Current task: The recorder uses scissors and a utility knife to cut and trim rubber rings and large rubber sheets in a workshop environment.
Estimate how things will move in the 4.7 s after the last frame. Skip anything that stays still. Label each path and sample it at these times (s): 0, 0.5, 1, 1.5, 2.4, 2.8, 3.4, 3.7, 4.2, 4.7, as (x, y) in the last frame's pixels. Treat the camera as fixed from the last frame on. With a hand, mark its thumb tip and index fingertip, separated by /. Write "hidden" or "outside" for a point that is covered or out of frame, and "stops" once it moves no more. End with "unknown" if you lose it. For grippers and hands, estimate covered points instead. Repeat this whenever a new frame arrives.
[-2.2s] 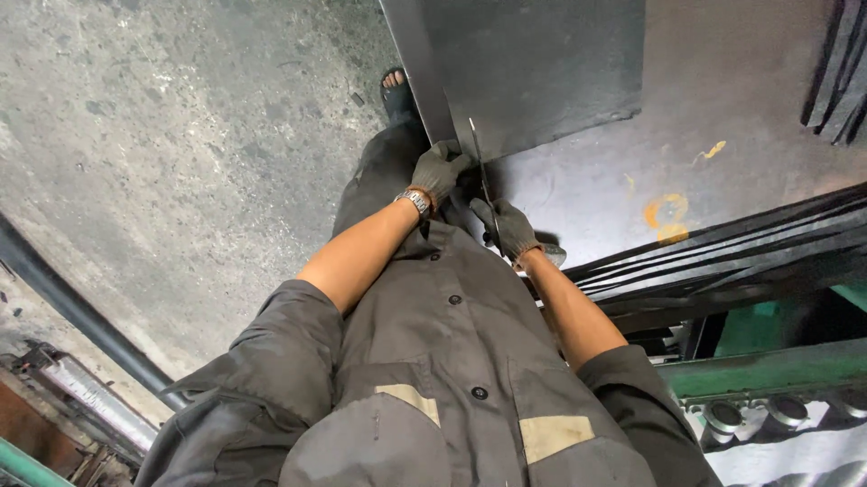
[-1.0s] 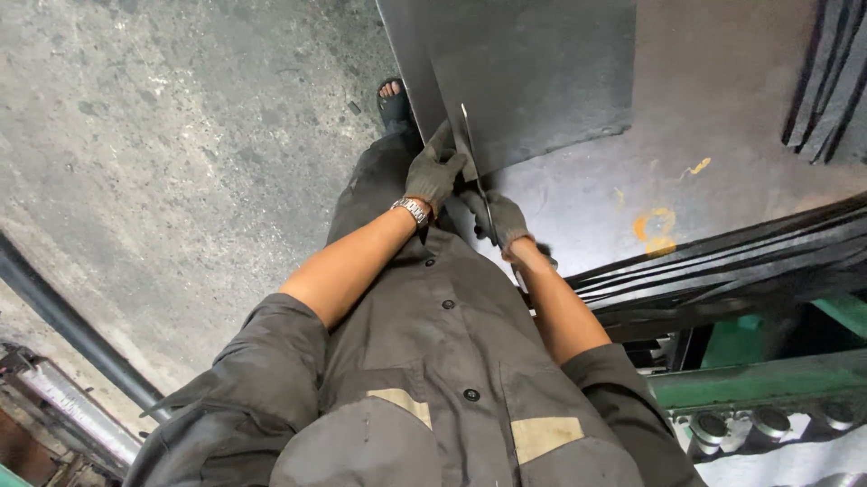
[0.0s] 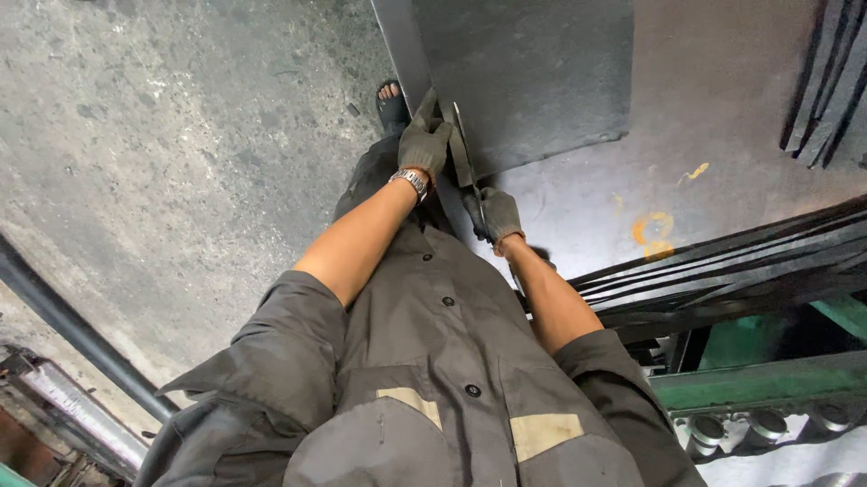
large metal scissors: (471, 173) (469, 161) (472, 136) (471, 137) (468, 139) (469, 134) (466, 140) (463, 139) (460, 137) (465, 146)
narrow black rubber strip: (461, 160) (456, 145) (458, 151) (457, 148) (456, 145) (457, 141) (456, 143) (454, 143) (451, 136) (453, 143)
left hand: (448, 126)/(432, 91) (446, 123)/(429, 95) (447, 120)/(435, 87) (439, 97)/(421, 56) (442, 99)/(422, 61) (440, 97)/(425, 58) (441, 102)/(426, 66) (441, 97)/(423, 62) (437, 76)/(416, 52) (436, 80)/(417, 51)
right hand: (462, 195)/(475, 209) (460, 186)/(469, 200) (467, 186)/(471, 164) (469, 165)/(468, 167) (464, 177)/(467, 168) (464, 168)/(465, 165) (464, 187)/(470, 165) (463, 160)/(463, 167) (467, 163)/(465, 169) (464, 179)/(470, 169)

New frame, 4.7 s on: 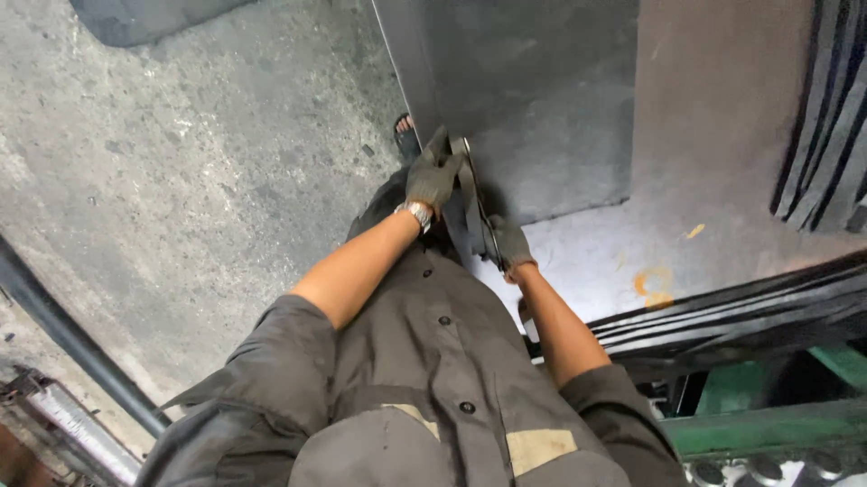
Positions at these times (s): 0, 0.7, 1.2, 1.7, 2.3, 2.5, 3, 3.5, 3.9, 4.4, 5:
large metal scissors: (481, 203) (475, 170) (471, 168) (469, 164) (463, 141) (461, 136) (457, 139) (453, 98) (452, 98) (450, 98) (446, 84)
narrow black rubber strip: (471, 207) (464, 181) (458, 170) (456, 153) (449, 138) (446, 133) (444, 128) (443, 121) (438, 118) (435, 111) (430, 100)
left hand: (458, 153)/(439, 125) (448, 115)/(429, 84) (448, 96)/(426, 68) (450, 104)/(431, 81) (439, 72)/(420, 36) (433, 62)/(411, 26) (434, 47)/(411, 25) (430, 59)/(413, 24) (425, 27)/outside outside (416, 13)/outside
right hand: (479, 234)/(484, 223) (474, 191)/(479, 194) (473, 188)/(477, 190) (467, 183)/(474, 184) (461, 161)/(469, 165) (460, 157)/(467, 164) (459, 158)/(468, 166) (451, 125)/(461, 128) (449, 119)/(458, 128) (446, 116)/(457, 128) (447, 111)/(454, 113)

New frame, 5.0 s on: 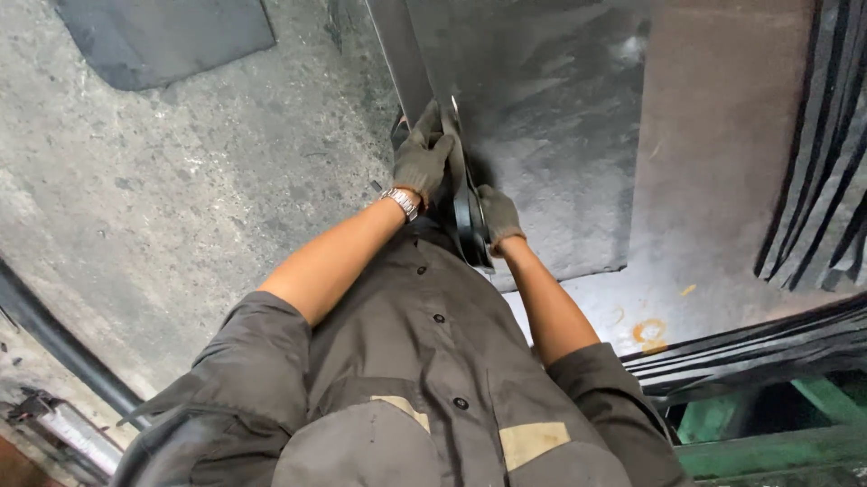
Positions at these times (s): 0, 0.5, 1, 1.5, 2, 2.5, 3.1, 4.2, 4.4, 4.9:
large metal scissors: (469, 172) (467, 153) (467, 155) (465, 145) (461, 117) (457, 117) (456, 120) (445, 74) stops
narrow black rubber strip: (462, 208) (459, 184) (459, 184) (458, 181) (449, 146) (448, 139) (440, 116) (435, 95) (432, 91) (417, 66)
left hand: (452, 138)/(433, 105) (445, 108)/(429, 78) (439, 90)/(419, 58) (443, 90)/(430, 64) (430, 53)/(409, 24) (423, 25)/outside (425, 23)/outside outside stops
right hand: (470, 198)/(476, 196) (464, 178)/(472, 180) (468, 172)/(473, 179) (464, 165)/(473, 169) (457, 137)/(462, 142) (452, 136)/(461, 143) (450, 133)/(464, 141) (446, 94)/(453, 103) (440, 92)/(452, 102) (435, 90)/(452, 99)

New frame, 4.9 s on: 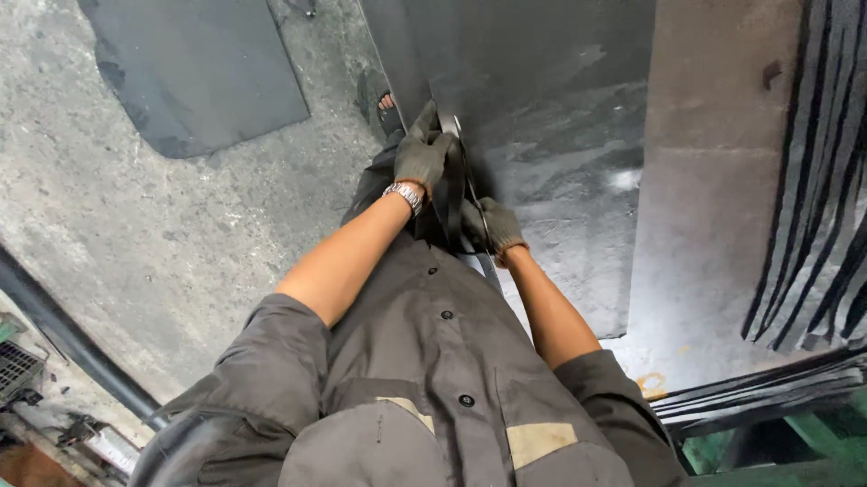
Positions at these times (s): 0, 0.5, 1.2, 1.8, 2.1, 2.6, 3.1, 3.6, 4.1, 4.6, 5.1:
large metal scissors: (473, 188) (465, 162) (468, 170) (464, 158) (464, 156) (462, 158) (454, 123) (452, 121) (449, 121) (444, 77) (443, 78)
narrow black rubber strip: (455, 211) (453, 197) (450, 192) (456, 194) (456, 191) (452, 185) (445, 158) (445, 154) (440, 151) (434, 129) (430, 116)
left hand: (448, 137)/(433, 103) (448, 135)/(433, 103) (451, 146)/(444, 141) (453, 142)/(435, 137) (440, 99)/(421, 68) (441, 98)/(423, 78) (438, 95)/(427, 69) (428, 49)/(408, 28) (427, 39)/(409, 21) (429, 48)/(411, 48) outside
right hand: (465, 209)/(477, 209) (457, 181)/(473, 186) (457, 187)/(471, 196) (460, 175)/(471, 184) (460, 176)/(471, 183) (459, 175)/(470, 182) (455, 145)/(466, 151) (454, 139)/(461, 145) (451, 141)/(464, 149) (440, 99)/(454, 110) (440, 100)/(454, 113)

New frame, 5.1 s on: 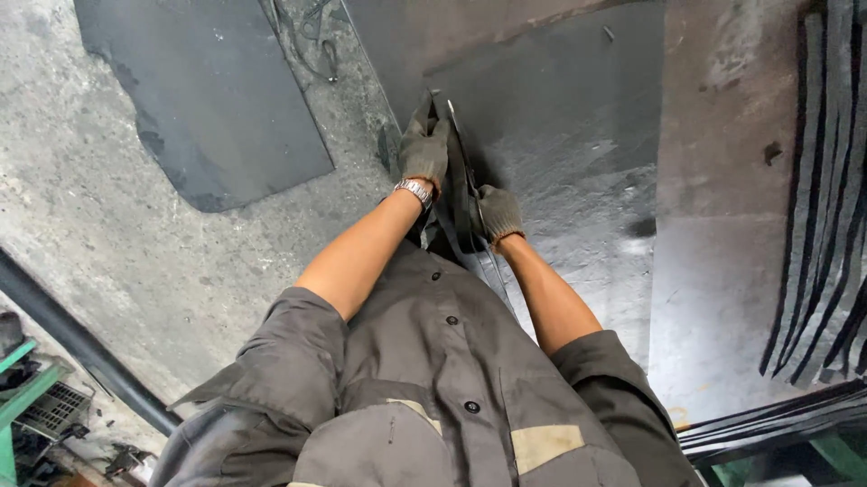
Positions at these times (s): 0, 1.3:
large metal scissors: (469, 170) (462, 136)
narrow black rubber strip: (462, 216) (455, 187)
left hand: (446, 121)/(437, 109) (433, 78)/(425, 62)
right hand: (468, 191)/(479, 198) (466, 157)/(472, 164)

